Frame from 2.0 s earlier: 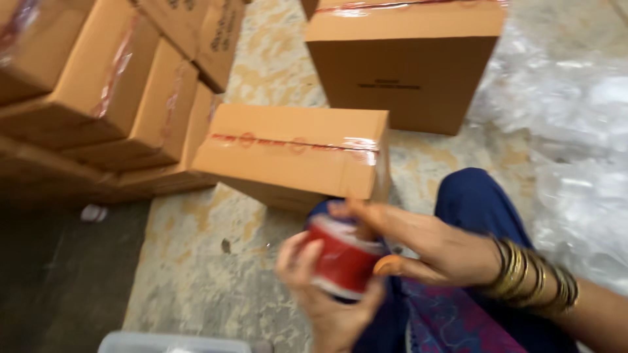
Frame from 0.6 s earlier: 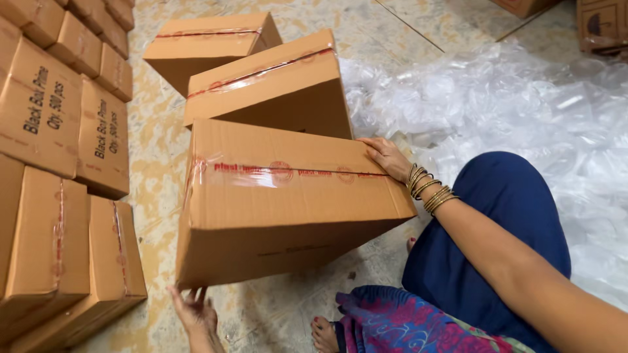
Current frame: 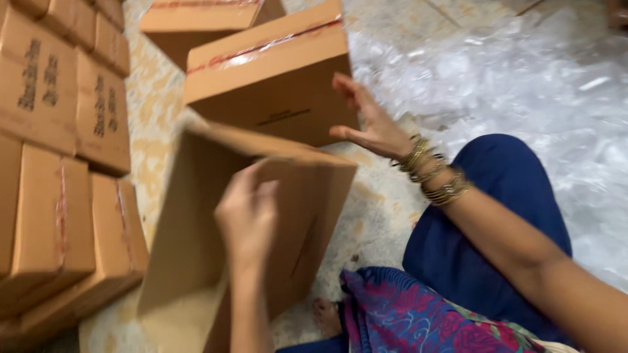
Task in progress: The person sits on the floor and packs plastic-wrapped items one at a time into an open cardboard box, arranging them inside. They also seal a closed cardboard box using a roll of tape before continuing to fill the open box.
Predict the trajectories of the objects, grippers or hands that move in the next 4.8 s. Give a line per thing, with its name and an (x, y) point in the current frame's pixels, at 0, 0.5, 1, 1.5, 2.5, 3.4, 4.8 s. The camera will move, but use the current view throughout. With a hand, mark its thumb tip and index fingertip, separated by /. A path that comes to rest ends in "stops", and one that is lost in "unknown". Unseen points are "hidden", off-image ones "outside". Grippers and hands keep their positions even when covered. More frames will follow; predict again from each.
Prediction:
brown cardboard box: (250, 240) (265, 207) (262, 207) (260, 201) (260, 213) (261, 216) (330, 173)
left hand: (268, 184)/(261, 165) (283, 270)/(272, 254) (315, 272)/(279, 250) (309, 233)/(296, 227) (257, 276)/(200, 292) (233, 296)/(231, 296) (335, 271)/(327, 254)
right hand: (335, 132)/(340, 78) (337, 188)/(332, 183) (355, 206)/(327, 194) (334, 165)/(323, 130) (336, 144)/(333, 129) (326, 144)/(330, 134) (520, 203)/(568, 170)

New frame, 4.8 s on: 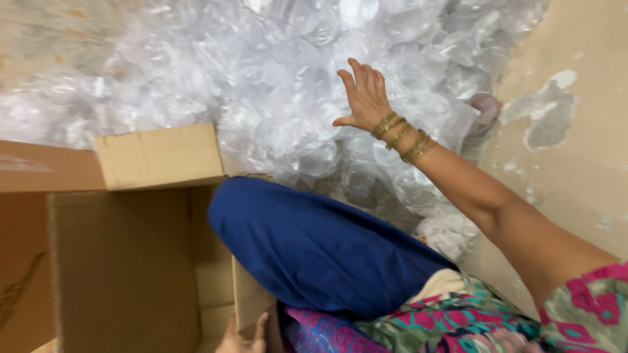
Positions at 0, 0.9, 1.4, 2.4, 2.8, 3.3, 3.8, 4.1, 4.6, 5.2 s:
brown cardboard box: (162, 260) (110, 184) stops
plastic-wrapped clear container: (348, 108) (157, 221) (192, 221) (209, 198) (209, 197) (209, 197) (209, 197) hidden hidden hidden
plastic-wrapped clear container: hidden (257, 162) (66, 216) (193, 144) (193, 144) (193, 144) (193, 144) (193, 144) hidden hidden
plastic-wrapped clear container: hidden hidden hidden hidden hidden (293, 154) (169, 211) hidden hidden hidden
plastic-wrapped clear container: hidden hidden hidden hidden hidden hidden hidden (313, 121) (148, 218) hidden
plastic-wrapped clear container: hidden hidden hidden hidden hidden hidden hidden hidden (323, 207) (156, 203)
plastic-wrapped clear container: hidden hidden hidden hidden hidden hidden (282, 188) (282, 188) (282, 188) (260, 182)
left hand: (265, 313)/(246, 306) (161, 245)/(118, 203) (204, 227)/(197, 219) (180, 214)/(182, 204) (191, 222)/(198, 213) (167, 236)/(165, 227) (169, 211)/(136, 218) (189, 211)/(160, 203) (160, 221)/(113, 228) (188, 214)/(120, 202)
right hand: (335, 123)/(340, 72) (207, 247)/(177, 193) (78, 319)/(70, 318) (295, 181)/(280, 141) (259, 178)/(247, 158) (305, 162)/(299, 128) (310, 156)/(284, 121) (321, 145)/(311, 97) (338, 194)/(309, 187) (257, 194)/(244, 167)

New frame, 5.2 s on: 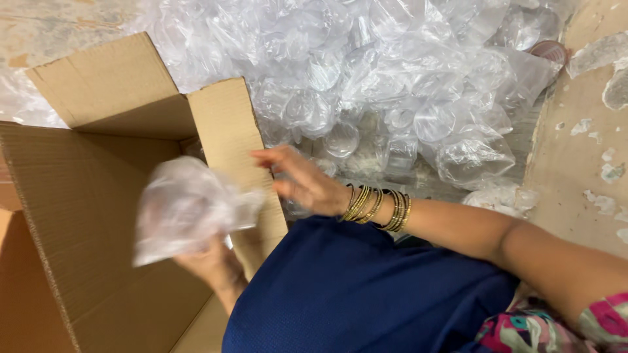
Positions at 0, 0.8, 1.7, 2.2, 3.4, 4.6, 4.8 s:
plastic-wrapped clear container: (290, 179) (253, 173) (202, 206) hidden hidden hidden hidden
plastic-wrapped clear container: (309, 111) (309, 111) (310, 110) (223, 193) hidden hidden hidden
plastic-wrapped clear container: hidden hidden hidden (308, 118) (140, 219) hidden hidden
plastic-wrapped clear container: (341, 139) (341, 139) (341, 139) (341, 139) (348, 141) (176, 160) (179, 153)
left hand: (220, 220)/(152, 212) (234, 197)/(182, 179) (187, 222)/(170, 221) (238, 210)/(177, 199) (171, 221)/(113, 247) (194, 212)/(169, 208) (200, 217)/(177, 209)
right hand: (287, 189)/(272, 161) (288, 165)/(274, 127) (321, 136)/(310, 108) (263, 213)/(247, 173) (315, 173)/(307, 143) (371, 115)/(359, 66) (364, 112)/(362, 70)

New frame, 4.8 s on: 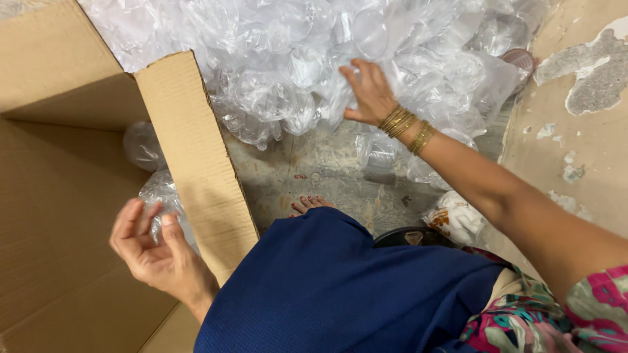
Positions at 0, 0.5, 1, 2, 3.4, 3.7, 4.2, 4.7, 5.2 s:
brown cardboard box: (98, 186) (98, 186) (98, 186) (98, 186) (176, 239) (213, 279) outside (166, 350) (171, 351)
plastic-wrapped clear container: (345, 86) (190, 204) (161, 217) hidden hidden hidden hidden hidden hidden
plastic-wrapped clear container: hidden (276, 204) (274, 206) (144, 210) hidden hidden hidden hidden hidden
plastic-wrapped clear container: (378, 155) (378, 155) (378, 155) (372, 141) hidden (213, 249) (152, 300) stops
left hand: (167, 215)/(140, 206) (194, 205)/(144, 186) (156, 226)/(127, 251) (149, 215)/(126, 220) (264, 255)/(246, 247) (307, 289)/(284, 284) outside (152, 338)/(143, 342) (163, 342)/(152, 344)
right hand: (344, 110)/(343, 67) (281, 214)/(271, 156) (297, 210)/(268, 194) (382, 163)/(355, 154) unknown

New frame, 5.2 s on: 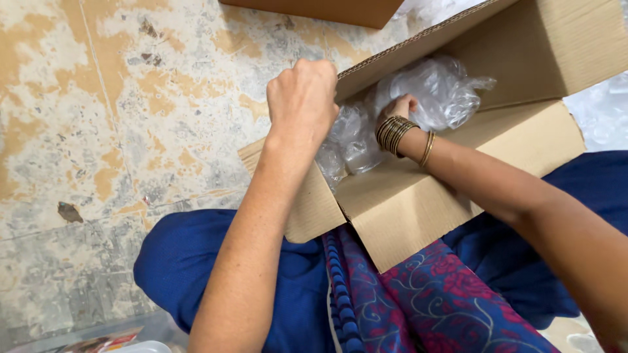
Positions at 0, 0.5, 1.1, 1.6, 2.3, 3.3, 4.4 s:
right hand: (383, 140)/(388, 112) (322, 140)/(351, 99) (333, 135)/(339, 127) (352, 169)/(346, 131) (359, 160)/(343, 135) (386, 118)/(407, 65) (354, 107)/(358, 87)

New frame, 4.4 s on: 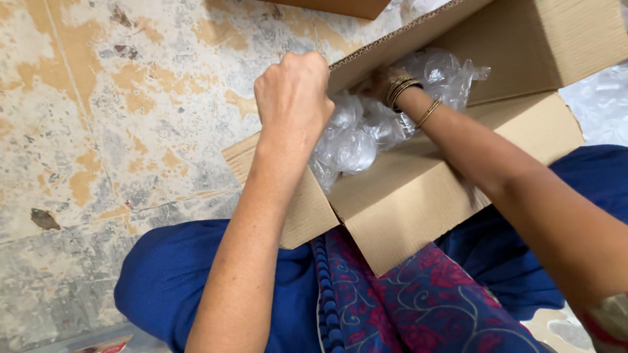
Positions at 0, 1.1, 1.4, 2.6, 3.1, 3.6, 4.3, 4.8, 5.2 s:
brown cardboard box: (407, 120) (409, 119) (409, 119) (406, 122) (409, 120) (410, 122) (413, 125) (406, 124) (421, 123)
plastic-wrapped clear container: (439, 76) (439, 76) (439, 76) (415, 78) (421, 85) (416, 82) (424, 79) (429, 76) (440, 75)
left hand: (308, 93)/(309, 86) (314, 89)/(308, 86) (314, 90)/(307, 87) (312, 89)/(303, 88) (310, 90)/(301, 85) (312, 94)/(301, 87) (313, 91)/(306, 83) (316, 91)/(304, 87) (317, 103)/(311, 96)
right hand: (345, 102)/(348, 81) (360, 143)/(375, 123) (381, 139)/(392, 131) (412, 112)/(411, 74) (400, 87)/(429, 69) (410, 79)/(421, 48) (367, 116)/(399, 63) (427, 98)/(423, 48) (439, 92)/(414, 53)

